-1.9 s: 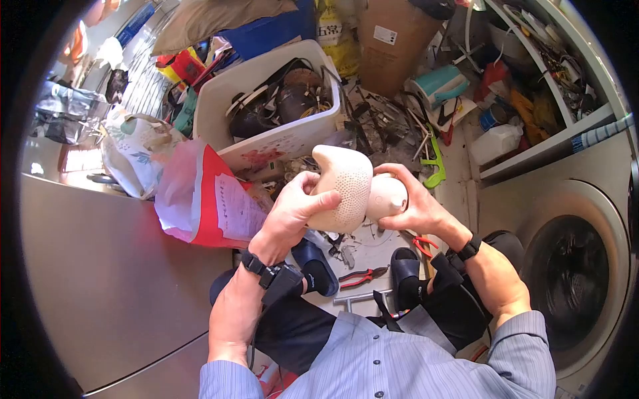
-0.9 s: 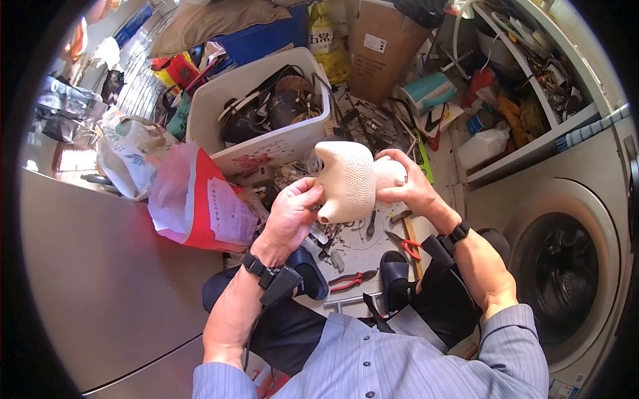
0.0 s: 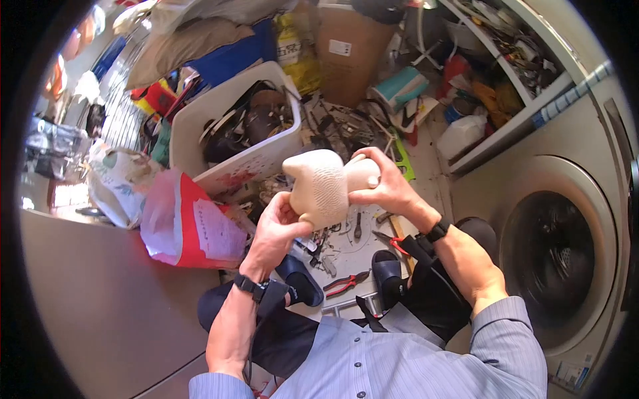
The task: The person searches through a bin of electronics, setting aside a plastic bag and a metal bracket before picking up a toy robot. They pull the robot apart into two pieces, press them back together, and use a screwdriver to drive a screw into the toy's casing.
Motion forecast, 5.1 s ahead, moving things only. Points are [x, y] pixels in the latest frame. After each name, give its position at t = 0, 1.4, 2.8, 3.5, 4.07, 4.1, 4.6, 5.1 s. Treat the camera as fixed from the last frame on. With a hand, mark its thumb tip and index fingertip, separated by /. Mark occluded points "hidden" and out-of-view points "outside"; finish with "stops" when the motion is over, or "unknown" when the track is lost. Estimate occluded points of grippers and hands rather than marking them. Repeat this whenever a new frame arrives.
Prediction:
white toy robot: [357, 177] [356, 185] [377, 231] [372, 226] hidden hidden hidden [385, 285]
beige rubber toy cover: [318, 188] [320, 195] [332, 236] [331, 227] [346, 270] [346, 272] [349, 261] [350, 268]
left hand: [313, 227]/[304, 198] [321, 227]/[312, 217] [315, 239]/[310, 234] [335, 244]/[316, 229] [349, 274]/[338, 265] [349, 276]/[339, 268] [349, 273]/[337, 265] [357, 287]/[341, 257]
right hand: [349, 196]/[354, 157] [350, 204]/[356, 165] [373, 245]/[376, 211] [370, 235]/[371, 207] [354, 292]/[355, 241] [353, 294]/[355, 244] [347, 284]/[358, 240] [374, 279]/[366, 248]

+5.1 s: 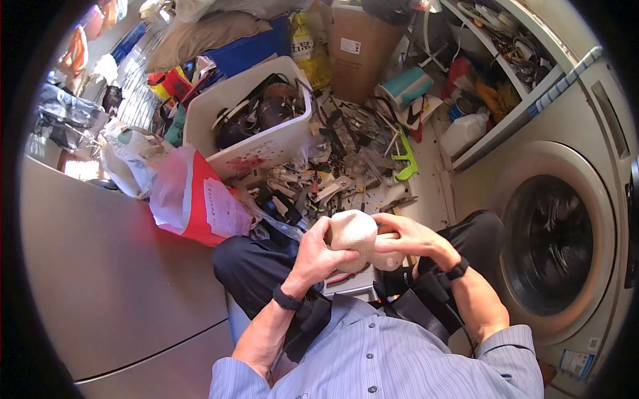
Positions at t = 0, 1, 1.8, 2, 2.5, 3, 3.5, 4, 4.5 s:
white toy robot: [385, 255] [369, 222] [368, 216] [370, 220] [378, 223] [330, 207] [334, 186] [310, 186] [333, 173]
beige rubber toy cover: [352, 237] [341, 217] [347, 212] [346, 218] [352, 231] [354, 214] [357, 197] [345, 182] [360, 166]
left hand: [358, 255]/[345, 227] [346, 227]/[335, 223] [349, 236]/[343, 227] [346, 245]/[341, 222] [344, 259]/[341, 235] [355, 238]/[346, 213] [338, 221]/[338, 208] [322, 185]/[316, 161] [346, 172]/[332, 158]
right hand: [375, 248]/[368, 221] [355, 231]/[373, 209] [356, 223]/[375, 203] [356, 223]/[371, 203] [365, 228]/[373, 211] [353, 205]/[365, 194] [358, 189]/[370, 164] [347, 168]/[348, 145] [357, 149]/[364, 144]

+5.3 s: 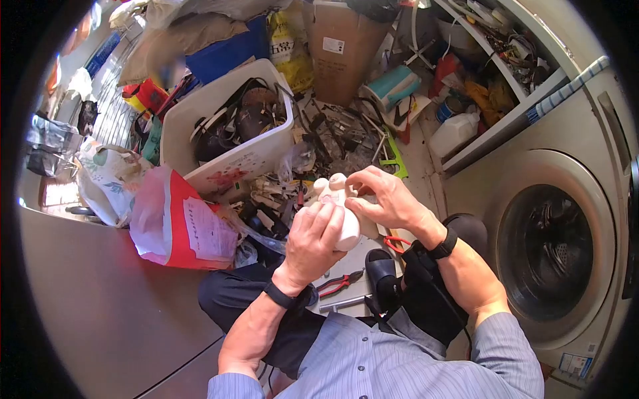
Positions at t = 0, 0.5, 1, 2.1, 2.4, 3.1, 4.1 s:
white toy robot: [337, 209] [347, 212] [320, 209] [336, 201] [332, 199] [314, 196] [319, 196]
beige rubber toy cover: [342, 199] [349, 192] [329, 191] [354, 177] [358, 181] [321, 176] [324, 177]
left hand: [342, 244]/[340, 208] [344, 248]/[321, 204] [329, 217]/[306, 192] [347, 219]/[322, 183] [343, 218]/[313, 183] [308, 186]/[305, 178] [314, 185]/[311, 181]
right hand: [350, 204]/[351, 183] [356, 193]/[353, 171] [345, 200]/[353, 163] [361, 170]/[364, 167] [371, 164]/[372, 166] [335, 196]/[348, 195] [343, 199]/[357, 187]

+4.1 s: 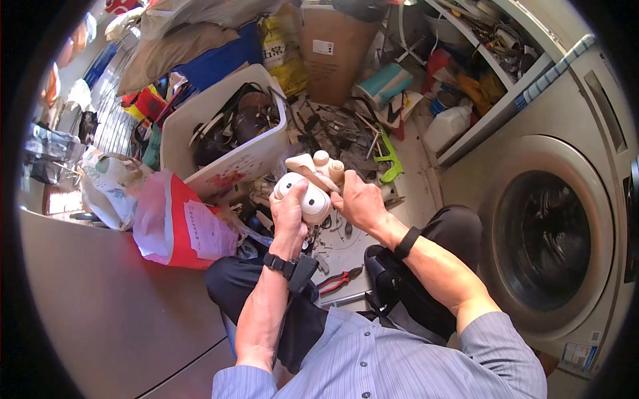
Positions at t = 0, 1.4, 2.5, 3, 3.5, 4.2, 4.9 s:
white toy robot: [310, 192] [315, 188] [291, 170] [294, 164] [303, 166] [306, 171] [314, 174]
beige rubber toy cover: [315, 174] [341, 194] [316, 196] [326, 188] [333, 184] [321, 207] [327, 212]
left hand: [305, 181]/[302, 177] [330, 206]/[285, 176] [306, 168]/[304, 163] [315, 168]/[299, 157] [328, 186]/[286, 153] [292, 172]/[316, 164] [295, 179]/[316, 171]
right hand: [334, 194]/[347, 182] [346, 198]/[347, 190] [325, 210]/[329, 200] [331, 203]/[337, 190] [333, 170]/[340, 171] [356, 164]/[346, 164] [340, 198]/[335, 187]

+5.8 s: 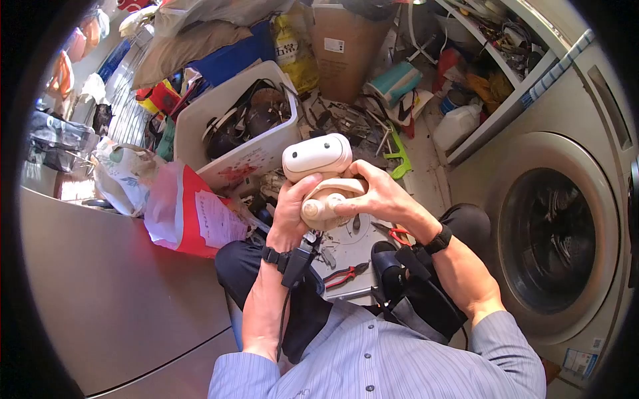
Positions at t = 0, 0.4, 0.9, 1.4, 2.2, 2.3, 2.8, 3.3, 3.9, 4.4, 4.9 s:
white toy robot: [319, 175] [317, 176] [300, 160] [312, 152] [268, 156] [264, 153] [258, 167] [269, 157] [271, 159] [256, 149] [239, 176]
beige rubber toy cover: [332, 198] [334, 198] [331, 181] [342, 179] [317, 171] [310, 172] [296, 185] [298, 160] [296, 157] [307, 177] [333, 188]
left hand: [313, 176]/[319, 163] [312, 178]/[315, 166] [297, 164]/[295, 151] [304, 160]/[305, 144] [280, 162]/[280, 143] [272, 162]/[272, 138] [245, 179]/[278, 153] [251, 154]/[275, 135] [256, 157]/[274, 141] [267, 150]/[271, 139] [224, 171]/[238, 159]
right hand: [337, 210]/[346, 179] [332, 213]/[339, 182] [328, 185]/[343, 172] [331, 203]/[352, 168] [311, 178]/[324, 162] [298, 186]/[308, 160] [298, 214]/[299, 165] [305, 165]/[297, 139] [295, 162]/[285, 139] [314, 189]/[327, 167] [332, 178]/[350, 156]

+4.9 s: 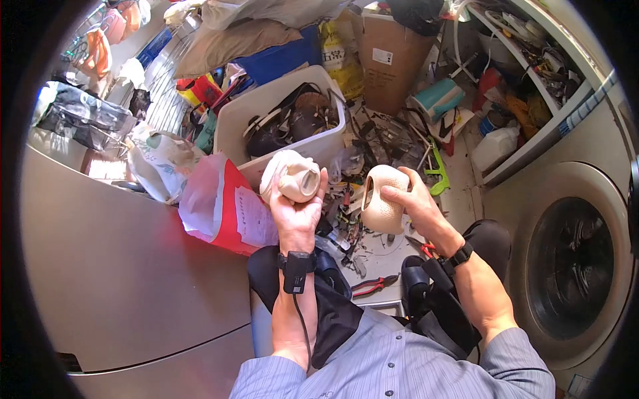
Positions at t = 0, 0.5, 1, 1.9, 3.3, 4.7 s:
white toy robot: [291, 178] [265, 181] [219, 193] [308, 191] [321, 175] [335, 174]
beige rubber toy cover: [384, 199] [361, 219] [339, 238] [295, 183] stops
left hand: [276, 171]/[291, 160] [250, 176]/[267, 165] [217, 194]/[226, 189] [297, 188]/[319, 178] [318, 180]/[329, 171] [354, 191]/[349, 173]
right hand: [386, 190]/[400, 170] [359, 199]/[346, 194] [328, 223]/[332, 231] [332, 197]/[333, 184] [337, 213]/[351, 161] [355, 211]/[363, 163]

